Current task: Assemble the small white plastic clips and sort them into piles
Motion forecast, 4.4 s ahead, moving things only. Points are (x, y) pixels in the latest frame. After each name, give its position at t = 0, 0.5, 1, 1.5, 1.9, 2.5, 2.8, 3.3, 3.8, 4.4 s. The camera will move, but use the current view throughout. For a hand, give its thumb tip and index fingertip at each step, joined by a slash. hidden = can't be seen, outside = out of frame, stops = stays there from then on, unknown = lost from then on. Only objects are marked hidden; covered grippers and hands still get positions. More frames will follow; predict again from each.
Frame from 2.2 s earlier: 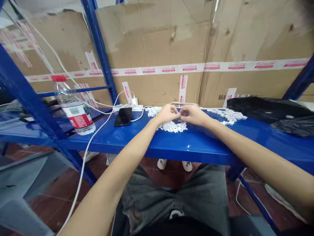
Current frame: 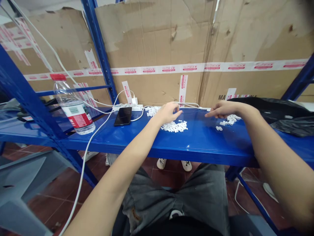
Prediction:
small white plastic clip: (219, 128) (211, 127) (201, 122) (191, 118) (186, 116) (181, 117) (181, 116) (182, 115) stops
left hand: (182, 112)/(178, 114) (191, 126)/(185, 123) (186, 123)/(184, 124) (184, 116)/(182, 119) (183, 113)/(181, 116) (178, 115)/(180, 114) (179, 115)/(181, 114) (181, 115)/(182, 114) (179, 113)/(181, 112) (180, 113)/(181, 112)
right hand: (204, 117)/(215, 116) (205, 127)/(208, 126) (197, 122)/(196, 121) (191, 121)/(189, 118) (185, 121)/(185, 117) (180, 120)/(179, 118) (180, 119)/(180, 116) (179, 118)/(181, 115) stops

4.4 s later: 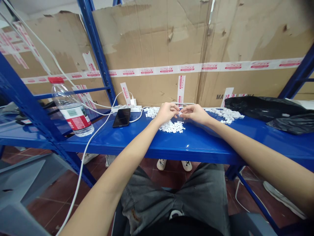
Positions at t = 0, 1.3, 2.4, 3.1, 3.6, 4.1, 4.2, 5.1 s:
left hand: (178, 113)/(180, 112) (180, 114)/(184, 110) (179, 113)/(179, 114) (176, 114)/(174, 117) (175, 117)/(178, 117) (176, 118)/(178, 117) stops
right hand: (178, 118)/(180, 114) (179, 112)/(182, 110) (178, 110)/(182, 114) (181, 121)/(181, 121) (182, 122)/(182, 122) (183, 119)/(184, 120) (182, 117)/(183, 118) (180, 116)/(180, 117)

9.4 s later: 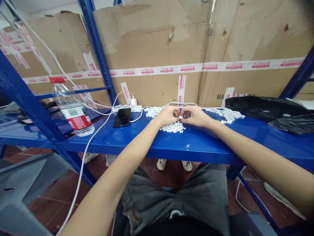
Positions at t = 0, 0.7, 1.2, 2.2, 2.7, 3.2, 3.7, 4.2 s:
left hand: (177, 120)/(178, 118) (176, 119)/(179, 118) (176, 119)/(178, 118) (177, 117)/(177, 118) (169, 112)/(171, 110) (156, 112)/(155, 109) (153, 108)/(154, 108) (153, 107)/(154, 106)
right hand: (181, 121)/(182, 118) (181, 121)/(183, 119) (180, 120)/(180, 120) (180, 118)/(181, 121) (186, 114)/(184, 114) (202, 112)/(209, 113) (204, 113)/(208, 112) (204, 116)/(207, 114)

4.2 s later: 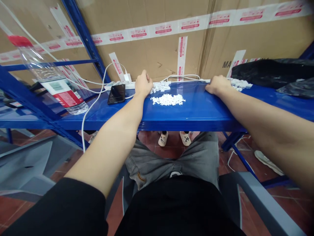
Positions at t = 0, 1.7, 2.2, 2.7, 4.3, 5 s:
left hand: (149, 80)/(150, 79) (136, 75)/(134, 78) (129, 82)/(125, 83) (130, 86)/(125, 83) (145, 95)/(146, 98) (144, 94)/(146, 98)
right hand: (206, 88)/(209, 86) (226, 77)/(224, 75) unknown

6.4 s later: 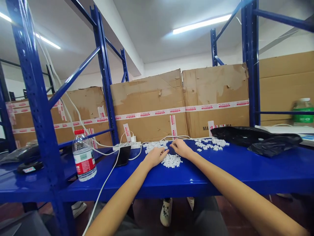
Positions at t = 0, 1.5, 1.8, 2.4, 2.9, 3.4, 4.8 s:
left hand: (167, 151)/(162, 158) (169, 147)/(169, 145) (168, 146)/(169, 146) (169, 146)/(166, 150) (168, 144)/(167, 148) stops
right hand: (171, 145)/(172, 150) (171, 142)/(168, 144) (171, 144)/(167, 144) (170, 145)/(169, 146) (169, 145)/(169, 147) (170, 146)/(169, 148) (169, 146)/(171, 149)

